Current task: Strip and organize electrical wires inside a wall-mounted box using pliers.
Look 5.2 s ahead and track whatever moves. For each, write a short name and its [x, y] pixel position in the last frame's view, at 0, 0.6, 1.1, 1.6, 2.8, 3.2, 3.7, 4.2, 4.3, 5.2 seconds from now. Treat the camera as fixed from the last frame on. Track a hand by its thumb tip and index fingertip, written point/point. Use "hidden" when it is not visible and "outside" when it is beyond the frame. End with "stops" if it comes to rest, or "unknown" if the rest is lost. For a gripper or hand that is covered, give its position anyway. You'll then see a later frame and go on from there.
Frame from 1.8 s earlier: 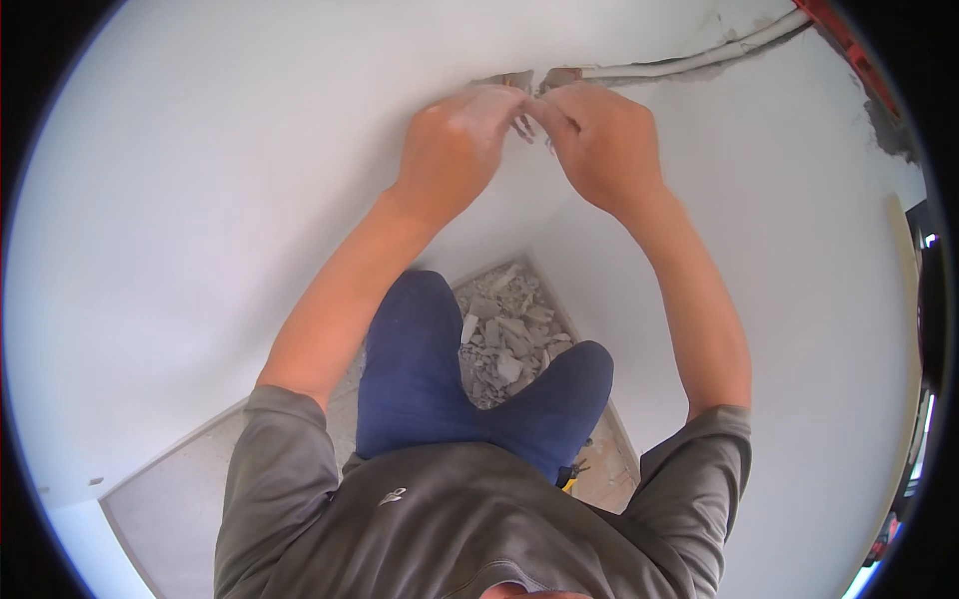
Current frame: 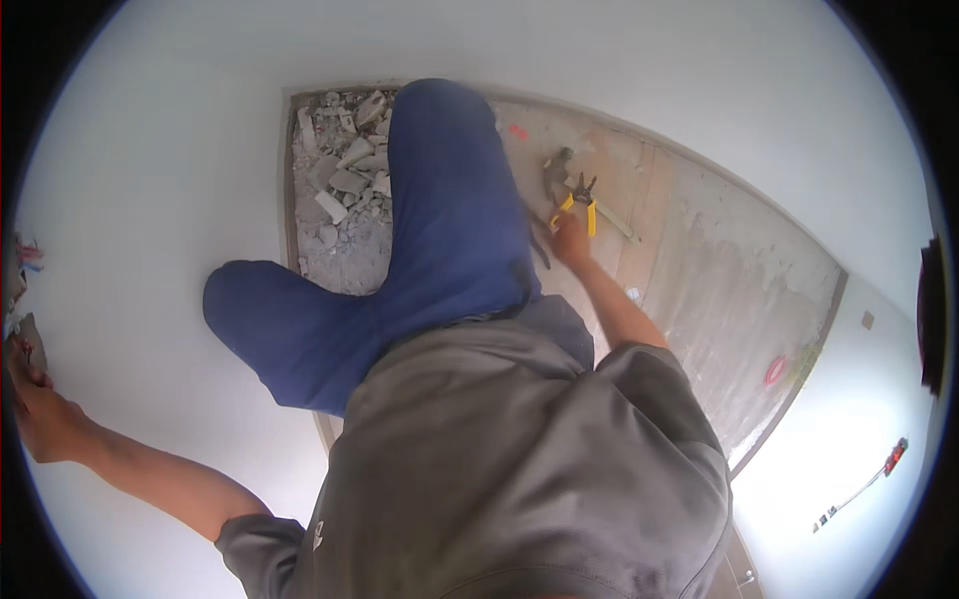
black pliers with red collars: [535, 237] [487, 201] [302, 91] [27, 283] [39, 240] [34, 240] [47, 300] [29, 260] hidden [41, 405]
right hand: [541, 226]/[554, 211] [553, 216]/[557, 214] [332, 117]/[341, 102] [44, 282]/[62, 246] unknown

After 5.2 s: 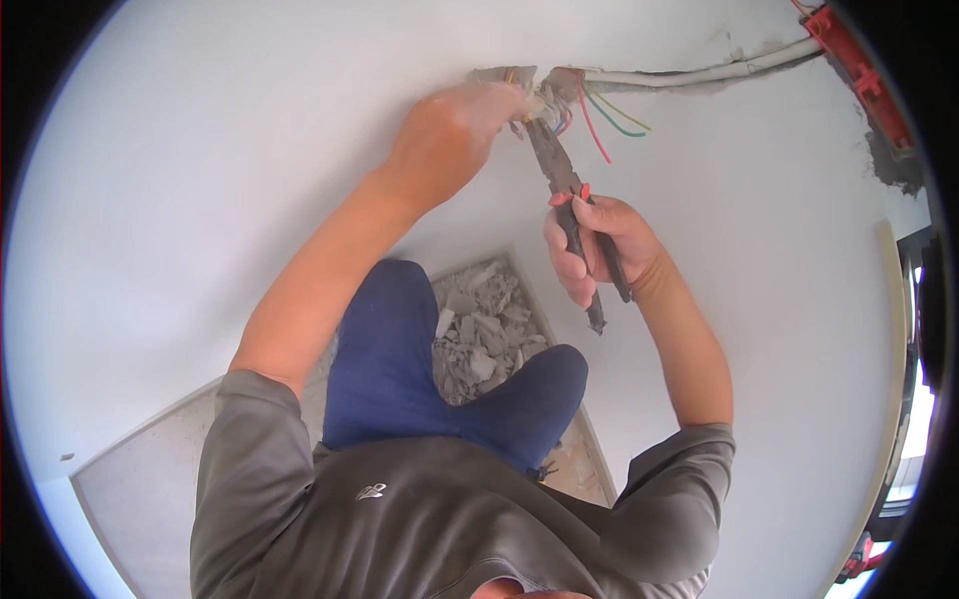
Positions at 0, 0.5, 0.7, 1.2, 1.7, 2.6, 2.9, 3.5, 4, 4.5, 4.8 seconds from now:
black pliers with red collars: [571, 201] [589, 182] [595, 180] [590, 184] [561, 210] [573, 184] [558, 169] [563, 185] [575, 177] stops
yellow wire bunch: [526, 111] [532, 114] [535, 112] [527, 114] [540, 98] [545, 99] [545, 79] [541, 100] [539, 106] stops
left hand: [494, 111]/[516, 106] [494, 110]/[522, 105] [493, 109]/[521, 104] [493, 110]/[524, 103] [528, 102]/[534, 93] [534, 98]/[530, 92] [528, 87]/[535, 83] [510, 94]/[534, 88] [505, 106]/[528, 103] stops
right hand: [582, 191]/[552, 238] [581, 193]/[590, 188] [587, 191]/[596, 188] [578, 200]/[587, 212] [559, 202]/[525, 206] [572, 170]/[539, 198] [573, 149]/[559, 158] [554, 191]/[536, 195] [553, 176]/[555, 209] [565, 178]/[552, 198] [561, 173]/[544, 206]

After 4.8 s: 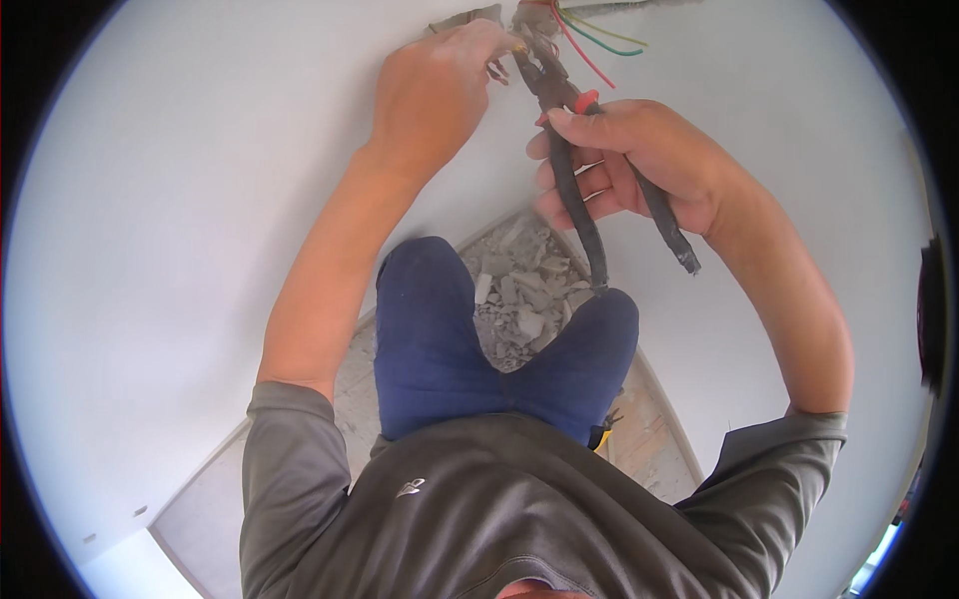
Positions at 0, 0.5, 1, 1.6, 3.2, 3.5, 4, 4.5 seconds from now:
black pliers with red collars: [571, 117] [566, 118] [568, 111] [575, 119] [548, 112] [569, 129] [549, 217] [583, 256]
yellow wire bunch: [520, 49] [517, 49] [519, 50] [524, 43] [520, 31] [538, 38] [524, 31] [482, 30]
left hand: [478, 50]/[507, 42] [483, 62]/[502, 51] [484, 51]/[509, 40] [482, 55]/[514, 42] [499, 39]/[516, 32] [512, 36]/[522, 27] [504, 40]/[511, 30] [459, 57]/[502, 70]
right hand: [556, 112]/[549, 153] [552, 111]/[538, 152] [559, 112]/[533, 146] [560, 130]/[546, 146] [532, 132]/[550, 100] [554, 152]/[573, 113] [541, 239]/[534, 215] [579, 274]/[573, 262]

